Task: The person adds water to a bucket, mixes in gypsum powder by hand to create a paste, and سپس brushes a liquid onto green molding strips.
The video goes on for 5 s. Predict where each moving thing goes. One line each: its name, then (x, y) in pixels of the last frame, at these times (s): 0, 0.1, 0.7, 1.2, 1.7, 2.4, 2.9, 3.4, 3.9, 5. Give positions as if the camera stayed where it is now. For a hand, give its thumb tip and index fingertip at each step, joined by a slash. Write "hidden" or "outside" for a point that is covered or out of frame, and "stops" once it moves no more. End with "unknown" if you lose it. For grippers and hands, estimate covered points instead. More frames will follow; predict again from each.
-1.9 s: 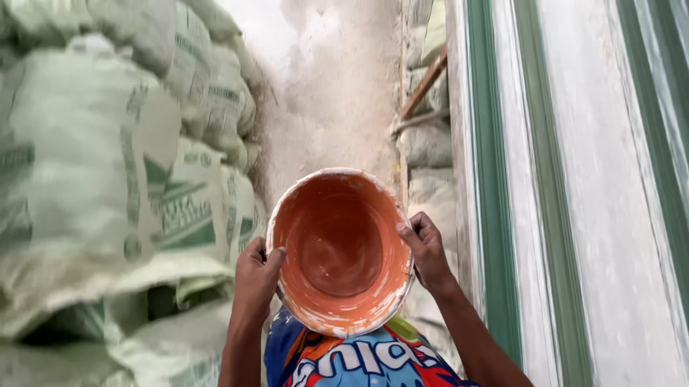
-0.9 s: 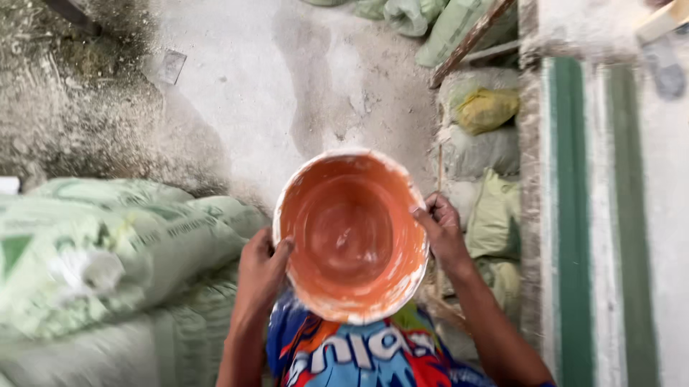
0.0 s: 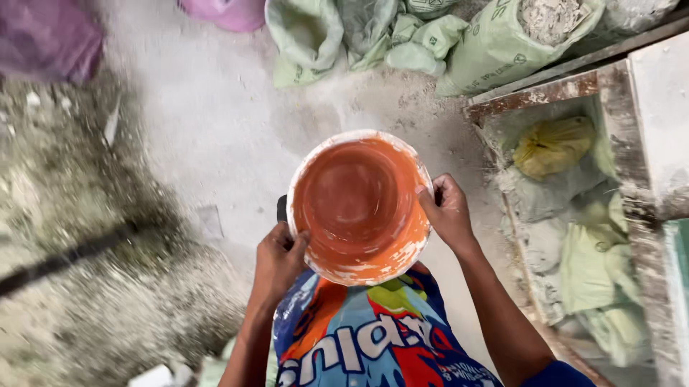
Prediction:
orange plastic bucket: (361, 207) (348, 182) (351, 133) (363, 106) (347, 93) stops
open light green sack of gypsum powder: (304, 38) (304, 38) (304, 38) (304, 38) (304, 36) (298, 62) (300, 62) (288, 46) (288, 46) (300, 58)
left hand: (308, 242)/(299, 254) (294, 205)/(286, 216) (322, 122)/(319, 126) (318, 112)/(317, 113) (292, 45)/(287, 45) (271, 82)/(278, 70) (271, 78)/(275, 74) (282, 52)/(287, 35) outside (278, 54)/(265, 34)
right hand: (421, 194)/(433, 203) (407, 173)/(418, 182) (379, 135)/(384, 144) (381, 96)/(388, 100) (335, 36)/(342, 30) (298, 61)/(298, 62) (307, 65)/(310, 69) (295, 48)/(297, 52) (305, 49)/(303, 54) (299, 62)/(304, 66)

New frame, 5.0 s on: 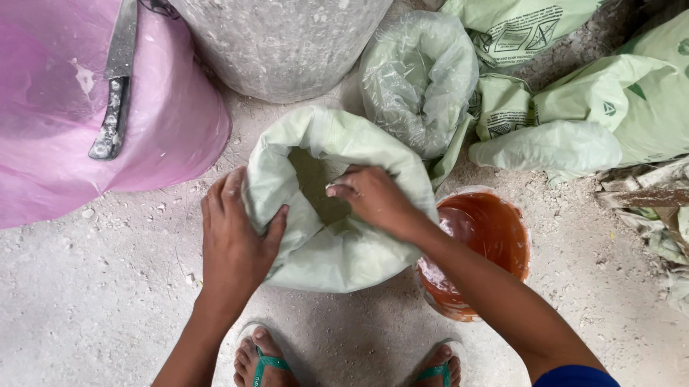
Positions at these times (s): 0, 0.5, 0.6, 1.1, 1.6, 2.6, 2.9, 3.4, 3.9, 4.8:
open light green sack of gypsum powder: (337, 201) (340, 193) (339, 193) (337, 190) (343, 198) (343, 198) (325, 186) (347, 197) (344, 200) (343, 213)
left hand: (285, 214)/(242, 177) (296, 215)/(298, 183) (294, 215)/(297, 181) (283, 208)/(288, 175) (304, 209)/(303, 177) (306, 237)/(265, 228) (270, 215)/(280, 203) (230, 249)/(264, 226) (287, 227)/(289, 243) (245, 279)/(248, 266)
right hand: (328, 206)/(336, 208) (335, 186)/(336, 183) (330, 180)/(332, 178) (335, 179)/(337, 179) (331, 200)/(342, 204) (381, 196)/(388, 191) (362, 143)/(366, 160) (440, 94)/(416, 103) (390, 201)/(399, 183) (422, 159)/(403, 129)

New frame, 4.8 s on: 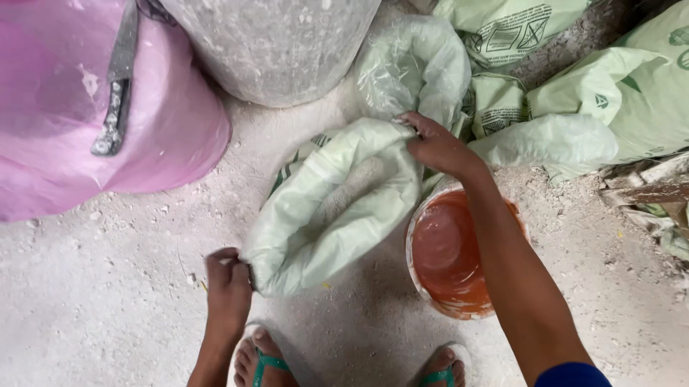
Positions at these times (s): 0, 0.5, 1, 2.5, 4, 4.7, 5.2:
open light green sack of gypsum powder: (334, 204) (324, 209) (330, 199) (341, 212) (342, 221) (344, 215) (348, 219)
left hand: (239, 270)/(243, 258) (258, 183)/(275, 196) (298, 200)/(267, 177) (293, 239)/(269, 197) (298, 257)/(287, 279) (298, 249)/(280, 272) (298, 240)/(269, 202)
right hand: (410, 150)/(392, 122) (354, 131)/(348, 140) (328, 219)/(328, 219) (331, 216)/(321, 221) (326, 189)/(338, 165) (333, 228)/(318, 244) (467, 228)/(449, 230)

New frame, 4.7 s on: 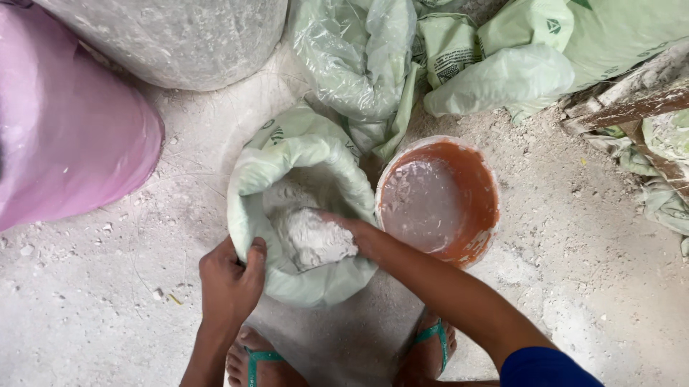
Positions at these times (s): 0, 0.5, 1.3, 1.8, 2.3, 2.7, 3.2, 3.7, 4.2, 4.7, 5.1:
open light green sack of gypsum powder: (303, 206) (306, 210) (301, 215) (300, 184) (301, 188) (303, 188) (300, 190) (304, 192) (305, 201) (297, 192) (296, 194)
left hand: (259, 252)/(244, 281) (255, 245)/(213, 211) (249, 217)/(258, 232) (243, 244)/(249, 237) (251, 222)/(256, 205) (249, 212)/(253, 196) (241, 211)/(242, 200) (245, 205)/(244, 195) (284, 259)/(296, 258) (234, 219)/(244, 219) (230, 218)/(239, 224)
right hand: (301, 218)/(289, 236) (436, 191)/(419, 195) (298, 234)/(293, 210) (327, 151)/(323, 151) (269, 202)/(280, 168) (281, 239)/(288, 249) (435, 178)/(420, 166) (452, 195)/(446, 204) (318, 202)/(336, 188) (295, 250)/(297, 252) (326, 208)/(313, 207)

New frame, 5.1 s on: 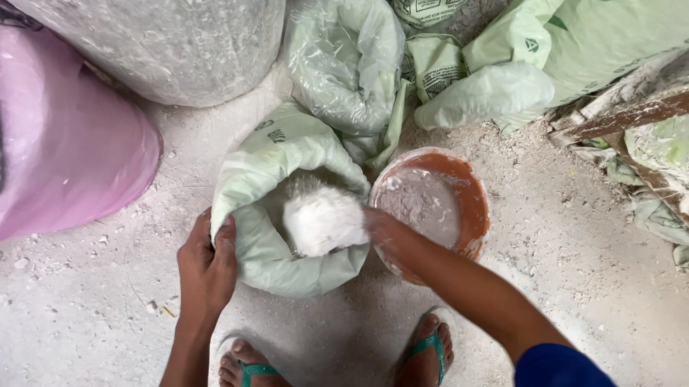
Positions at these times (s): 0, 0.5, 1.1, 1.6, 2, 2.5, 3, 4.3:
open light green sack of gypsum powder: (292, 204) (311, 211) (274, 215) (262, 199) (286, 197) (322, 207) (323, 201) (231, 168)
left hand: (227, 228)/(235, 233) (224, 224)/(227, 211) (237, 234)/(235, 217) (236, 230)/(241, 219) (231, 231)/(232, 222) (229, 227)/(230, 224) (234, 234)/(230, 226) (144, 231)/(120, 204)
right hand: (322, 219)/(309, 218) (439, 197)/(436, 210) (302, 196)/(319, 195) (290, 265)/(287, 245) (319, 208)/(316, 226) (447, 199)/(439, 203) (453, 213)/(438, 212) (313, 105)/(335, 44)

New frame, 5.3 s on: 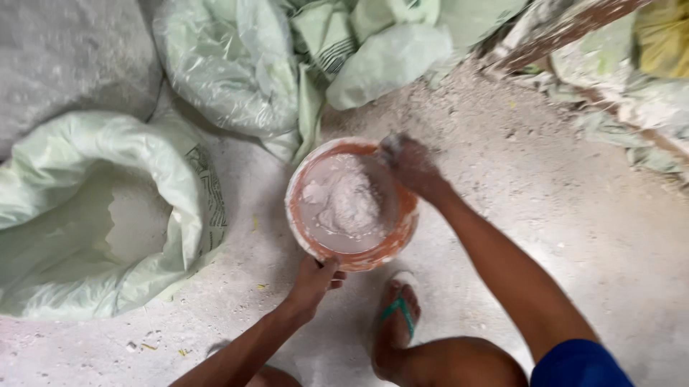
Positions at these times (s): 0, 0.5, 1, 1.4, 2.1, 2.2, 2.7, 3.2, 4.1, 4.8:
orange plastic bucket: (353, 203) (460, 289) hidden hidden hidden hidden hidden hidden hidden hidden
left hand: (338, 262)/(342, 260) (373, 358)/(362, 362) unknown
right hand: (379, 158)/(385, 162) (518, 231)/(515, 247) outside unknown

